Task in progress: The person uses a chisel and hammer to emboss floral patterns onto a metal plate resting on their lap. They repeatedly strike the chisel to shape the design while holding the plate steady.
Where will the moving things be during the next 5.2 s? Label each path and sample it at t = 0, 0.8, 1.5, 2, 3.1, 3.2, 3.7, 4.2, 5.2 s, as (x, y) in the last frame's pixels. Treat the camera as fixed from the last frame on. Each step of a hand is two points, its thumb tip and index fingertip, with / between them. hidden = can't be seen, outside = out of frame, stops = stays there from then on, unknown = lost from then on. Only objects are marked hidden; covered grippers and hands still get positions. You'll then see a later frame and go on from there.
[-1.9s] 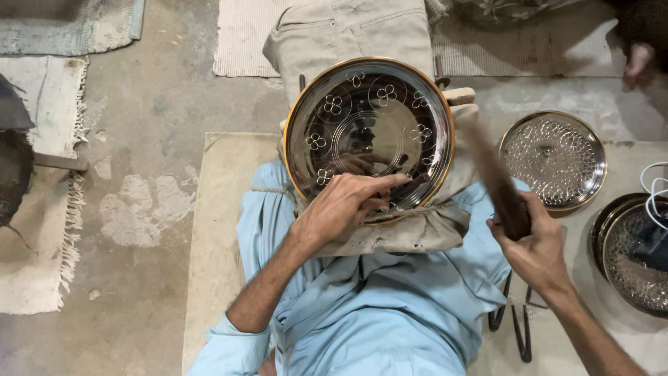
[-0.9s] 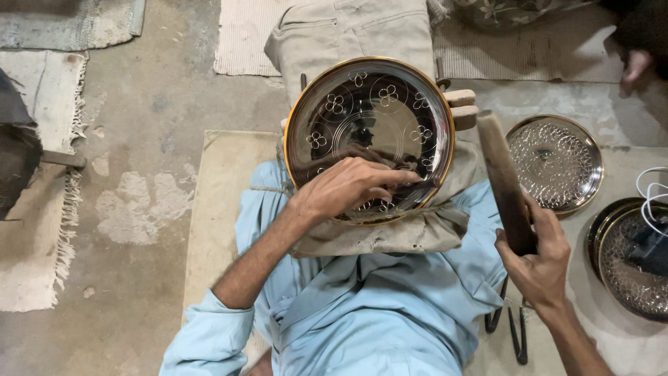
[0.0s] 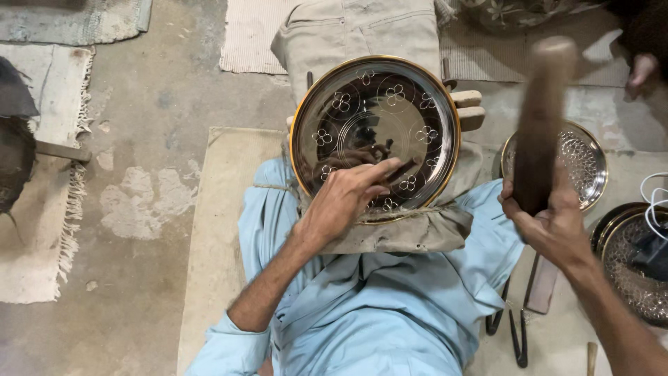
wooden stick mallet: (541, 136) (489, 141) (485, 130) (463, 119) (495, 163) (496, 149) (495, 183) (524, 222) (531, 226)
small dark metal chisel: (398, 172) (374, 165) (359, 168) (361, 168) (392, 167) (393, 166) (400, 173) (425, 194) (429, 195)
left hand: (385, 191)/(398, 156) (372, 185)/(368, 149) (372, 184)/(349, 151) (375, 185)/(355, 158) (388, 192)/(388, 155) (388, 192)/(389, 155) (387, 194)/(402, 158) (397, 203)/(432, 181) (391, 195)/(429, 180)
right hand: (503, 196)/(521, 166) (512, 158)/(483, 124) (517, 146)/(481, 104) (504, 140)/(464, 86) (527, 191)/(502, 145) (529, 182)/(515, 136) (518, 216)/(514, 173) (495, 240)/(514, 223) (488, 239)/(511, 226)

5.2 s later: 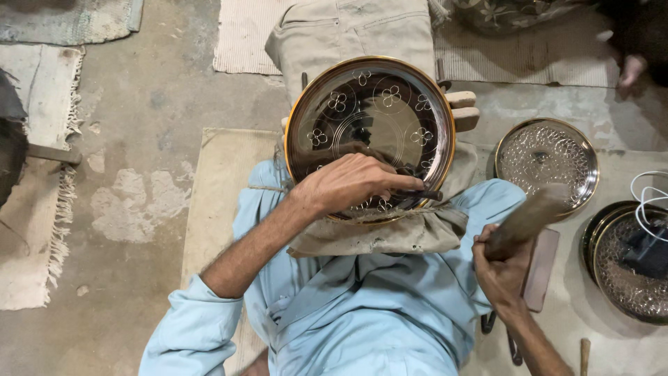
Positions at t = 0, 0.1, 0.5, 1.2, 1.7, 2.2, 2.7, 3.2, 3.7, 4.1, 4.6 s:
wooden stick mallet: (522, 223) (472, 213) (505, 196) (466, 119) (464, 121) (468, 115) (442, 115) (463, 113) (464, 118) (482, 148) (488, 151)
small dark metal chisel: (422, 193) (419, 191) (399, 171) (353, 159) (346, 167) (343, 168) (344, 169) (360, 158) (370, 157) (381, 168) (381, 154)
left hand: (384, 193)/(421, 178) (387, 194)/(424, 177) (375, 186)/(398, 155) (360, 176)/(345, 146) (363, 179)/(341, 154) (362, 178)/(338, 159) (363, 179)/(341, 155) (367, 176)/(352, 146) (373, 179)/(365, 148) (376, 186)/(377, 151) (370, 178)/(376, 140)
right hand: (480, 236)/(502, 223) (481, 242)/(489, 218) (488, 219)/(500, 189) (495, 136)/(466, 95) (489, 130)/(444, 91) (496, 131)/(459, 87) (462, 135)/(418, 92) (494, 127)/(462, 87) (498, 142)/(470, 94) (509, 164)/(477, 124) (503, 201)/(515, 151)

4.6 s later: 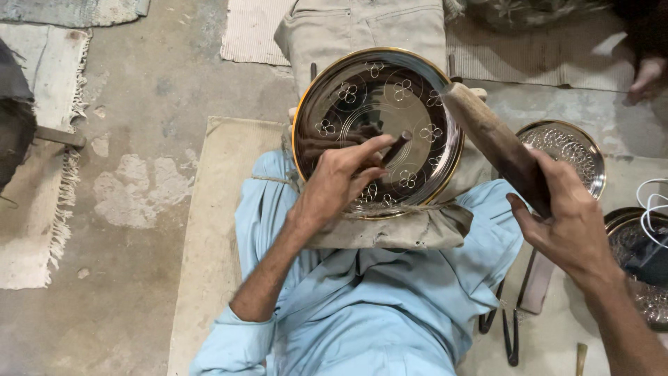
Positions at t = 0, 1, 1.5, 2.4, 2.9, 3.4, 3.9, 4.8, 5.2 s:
wooden stick mallet: (503, 153) (491, 178) (476, 120) (453, 118) (458, 111) (457, 107) (468, 107) (474, 106) (443, 90)
small dark metal chisel: (394, 150) (408, 167) (380, 146) (343, 160) (341, 161) (346, 165) (355, 157) (358, 155) (364, 150)
left hand: (380, 174)/(389, 136) (384, 180)/(414, 152) (372, 167)/(372, 130) (359, 170)/(341, 152) (362, 167)/(341, 160) (362, 169)/(340, 156) (367, 168)/(345, 143) (369, 167)/(352, 139) (371, 169)/(355, 135)
right hand: (515, 203)/(532, 154) (495, 215)/(516, 183) (520, 157)/(514, 107) (470, 116)/(418, 83) (480, 123)/(435, 76) (470, 109)/(412, 85) (474, 107)/(429, 76) (507, 117)/(452, 80) (502, 126)/(465, 58)

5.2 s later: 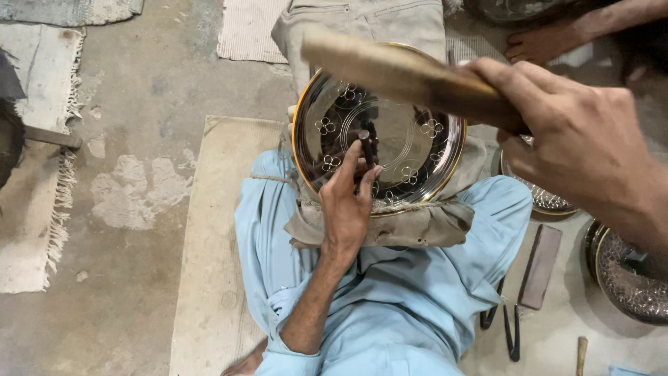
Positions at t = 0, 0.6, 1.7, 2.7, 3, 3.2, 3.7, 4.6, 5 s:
wooden stick mallet: (449, 90) (501, 146) (546, 203) (493, 208) (494, 208) (517, 208) (527, 211) (480, 204) (528, 203)
small dark metal chisel: (367, 150) (381, 143) (422, 172) (419, 167) (416, 171) (424, 178) (418, 171) (420, 169) (419, 174)
left hand: (374, 170)/(358, 136) (379, 170)/(375, 127) (392, 179)/(427, 158) (383, 183)/(415, 152) (392, 190)/(422, 158) (391, 192)/(425, 170) (394, 189)/(418, 158) (387, 189)/(420, 158) (390, 189)/(422, 165)
right hand: (509, 126)/(471, 57) (523, 202)/(540, 147) (489, 240)/(511, 225) (487, 242)/(507, 220) (493, 253)/(507, 226) (486, 246)/(506, 230) (487, 239)/(508, 224) (492, 252)/(503, 220) (492, 240)/(516, 215)

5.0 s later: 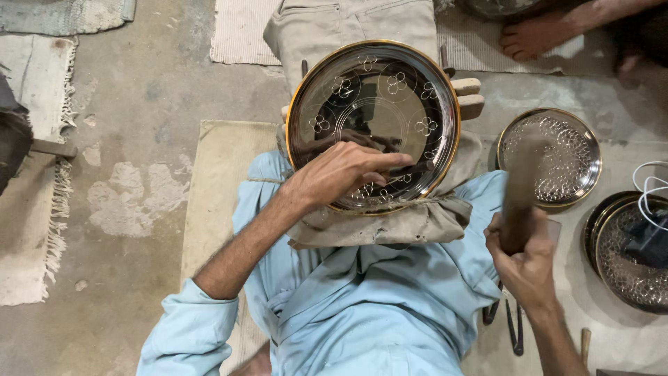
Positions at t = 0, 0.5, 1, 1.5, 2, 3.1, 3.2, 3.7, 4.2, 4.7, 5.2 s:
wooden stick mallet: (521, 194) (519, 200) (490, 174) (483, 131) (482, 127) (466, 126) (487, 155) (473, 179) (468, 99) (446, 98) (505, 159)
small dark metal chisel: (411, 167) (410, 165) (359, 152) (352, 160) (345, 160) (370, 151) (378, 153) (372, 155) (354, 155) (349, 157) (377, 159)
left hand: (384, 183)/(414, 158) (376, 181)/(408, 151) (363, 179)/(353, 143) (360, 179)/(347, 144) (357, 176)/(336, 146) (367, 178)/(364, 143) (371, 179)/(372, 143) (365, 175)/(369, 138) (359, 178)/(347, 145) (360, 178)/(341, 147) (365, 183)/(378, 145)
right hand: (487, 232)/(509, 206) (486, 233)/(502, 211) (494, 221)/(512, 174) (503, 146)/(468, 107) (494, 134)/(447, 101) (496, 167)/(490, 108) (500, 177)/(490, 126) (500, 214)/(490, 163) (494, 153)/(483, 90) (487, 144)/(460, 94) (497, 221)/(519, 184)

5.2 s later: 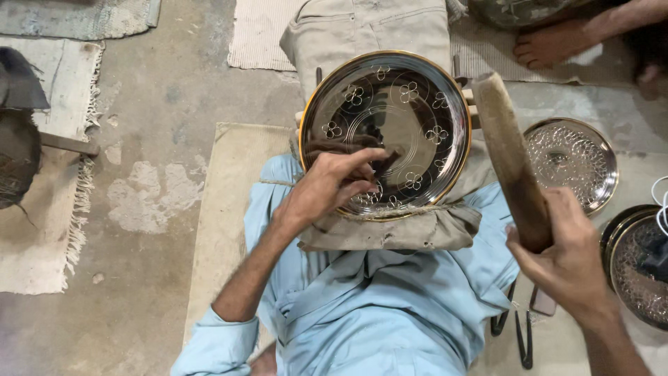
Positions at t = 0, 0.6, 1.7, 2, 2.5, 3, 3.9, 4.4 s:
wooden stick mallet: (515, 167) (502, 210) (468, 218) (488, 252) (469, 263) (497, 213) (523, 184) (485, 133)
small dark metal chisel: (384, 166) (405, 180) (396, 176) (409, 201) (400, 178) (402, 174) (375, 150) (372, 150)
left hand: (371, 189)/(385, 152) (370, 192)/(400, 167) (374, 197)/(396, 163) (371, 198)/(409, 187) (368, 192)/(403, 163) (370, 192)/(401, 159) (370, 174)/(369, 138) (367, 172)/(362, 137)
right hand: (505, 231)/(528, 193) (466, 261)/(492, 233) (473, 275)/(492, 234) (454, 296)/(483, 268) (447, 303)/(473, 281) (473, 265)/(505, 231) (501, 238)/(527, 199) (516, 158)/(493, 109)

